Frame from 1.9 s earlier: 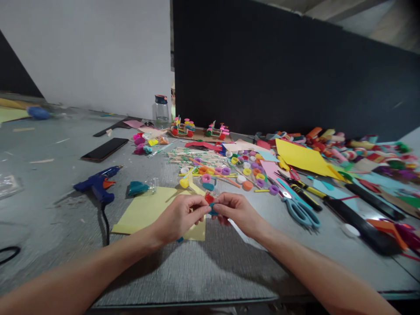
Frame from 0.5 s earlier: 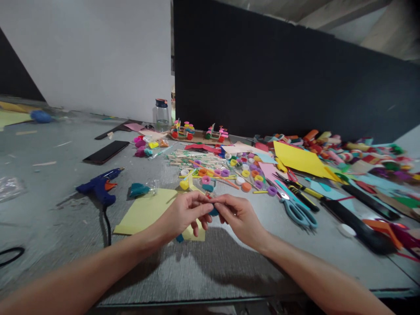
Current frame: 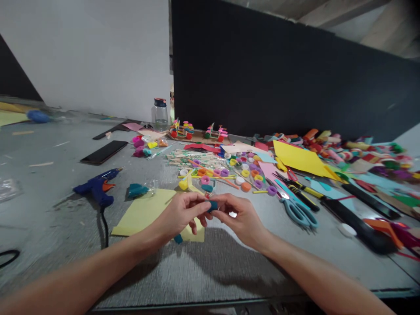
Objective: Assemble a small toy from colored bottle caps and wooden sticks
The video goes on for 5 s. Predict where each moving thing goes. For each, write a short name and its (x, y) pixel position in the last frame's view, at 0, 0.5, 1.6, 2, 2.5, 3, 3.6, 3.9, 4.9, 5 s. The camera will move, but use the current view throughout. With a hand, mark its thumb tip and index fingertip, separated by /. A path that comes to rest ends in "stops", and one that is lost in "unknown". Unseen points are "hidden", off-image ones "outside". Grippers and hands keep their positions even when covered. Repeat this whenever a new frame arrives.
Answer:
teal clay piece: (213, 207) (211, 206) (213, 205) (212, 208) (212, 206) (212, 208) (210, 203) (211, 208) (216, 191) (215, 191)
left hand: (214, 204)/(211, 208) (210, 201)/(209, 209) (210, 205)/(207, 215) (211, 203)/(210, 209) (210, 202)/(208, 208) (211, 203)/(209, 210) (209, 198)/(203, 212) (212, 201)/(205, 215) (214, 203)/(208, 212) (214, 203)/(208, 212)
right hand: (211, 212)/(207, 202) (212, 207)/(214, 209) (216, 203)/(211, 202) (214, 205)/(212, 202) (210, 210)/(212, 217) (214, 198)/(217, 211) (214, 208)/(212, 196) (217, 216)/(210, 212) (220, 196)/(216, 193) (219, 195)/(216, 193)

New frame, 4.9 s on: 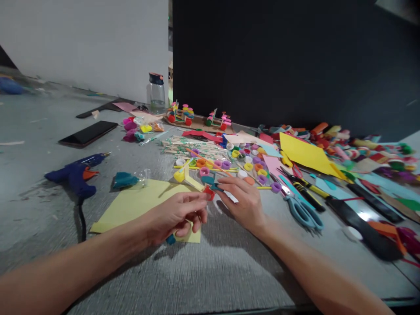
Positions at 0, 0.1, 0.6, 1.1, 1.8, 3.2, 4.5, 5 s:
left hand: (214, 202)/(205, 212) (213, 201)/(205, 212) (212, 203)/(211, 208) (210, 203)/(212, 200) (209, 204)/(211, 201) (208, 199)/(210, 195) (206, 200)/(208, 187) (202, 193)/(204, 184)
right hand: (220, 192)/(216, 189) (219, 192)/(216, 188) (217, 195)/(215, 192) (218, 196)/(213, 192) (217, 198)/(210, 189) (213, 182)/(220, 194) (208, 186)/(215, 198) (207, 186)/(214, 198)

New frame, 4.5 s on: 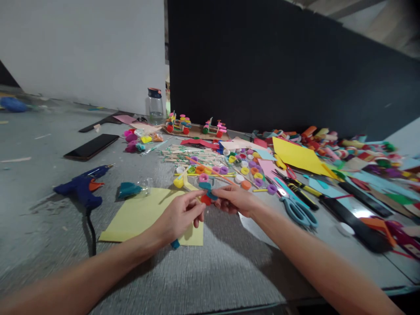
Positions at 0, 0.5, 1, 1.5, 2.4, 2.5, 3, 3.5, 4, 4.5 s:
teal clay piece: (212, 194) (212, 194) (213, 194) (213, 193) (220, 187) (222, 185) (227, 184) stops
pale yellow paper sheet: (152, 216) (152, 216) (152, 216) (152, 216) (152, 216) (152, 216) (152, 216) (152, 216) (162, 234) (166, 238)
toy frame of sticks and bottle caps: (192, 186) (192, 186) (192, 186) (197, 190) (201, 184) (204, 183) (208, 186) stops
left hand: (207, 204)/(208, 192) (204, 198)/(205, 190) (196, 190)/(199, 185) (192, 186)/(195, 182) (181, 175)/(180, 168) (179, 174)/(177, 167) (182, 174)/(177, 182) (183, 211)/(175, 211) (191, 229)/(185, 232) (202, 232)/(192, 227)
right hand: (208, 191)/(215, 202) (207, 191)/(214, 202) (215, 183)/(219, 197) (208, 197)/(212, 193) (213, 197)/(215, 183) (217, 195)/(217, 182) (253, 170)/(249, 179) (256, 172)/(254, 172) (254, 173)/(250, 176) (209, 226)/(202, 217)

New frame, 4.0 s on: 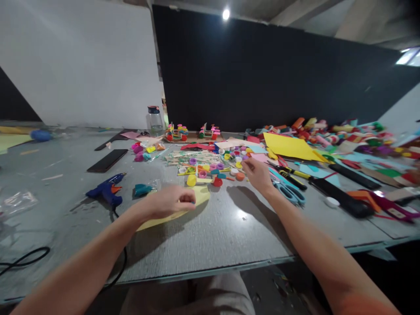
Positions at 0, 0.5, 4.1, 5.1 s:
teal clay piece: hidden hidden (193, 187) (204, 187)
pale yellow paper sheet: (172, 216) (175, 220) (186, 213) (186, 213)
left hand: (194, 209)/(189, 212) (203, 211)/(195, 210) (200, 181)/(212, 177) (206, 191)/(207, 186)
right hand: (243, 164)/(241, 167) (208, 207)/(202, 202) (174, 203)/(177, 158) (203, 190)/(203, 190)

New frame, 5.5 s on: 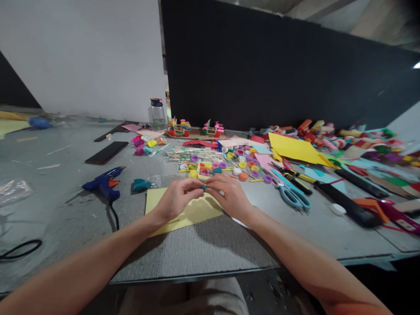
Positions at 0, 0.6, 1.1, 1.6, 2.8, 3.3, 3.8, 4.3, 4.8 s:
right hand: (206, 189)/(205, 192) (205, 189)/(205, 191) (206, 189)/(207, 195) (205, 192)/(208, 196) (205, 192)/(206, 198) (204, 191)/(205, 198) (205, 191)/(204, 197) (206, 189)/(199, 190) (205, 191)/(196, 190)

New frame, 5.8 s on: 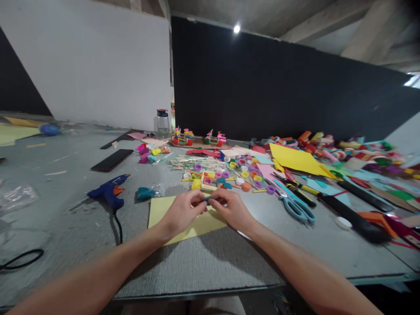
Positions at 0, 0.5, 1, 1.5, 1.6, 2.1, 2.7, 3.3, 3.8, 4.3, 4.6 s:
left hand: (209, 203)/(208, 206) (209, 202)/(208, 203) (209, 201)/(209, 203) (210, 202)/(210, 203) (210, 202)/(209, 204) (209, 200)/(209, 202) (201, 199)/(209, 197) (201, 200)/(207, 200) (209, 202)/(210, 199) stops
right hand: (209, 200)/(210, 206) (209, 200)/(210, 206) (210, 198)/(211, 205) (209, 199)/(212, 206) (209, 200)/(212, 207) (209, 199)/(212, 206) (215, 195)/(214, 198) (213, 200)/(212, 202) stops

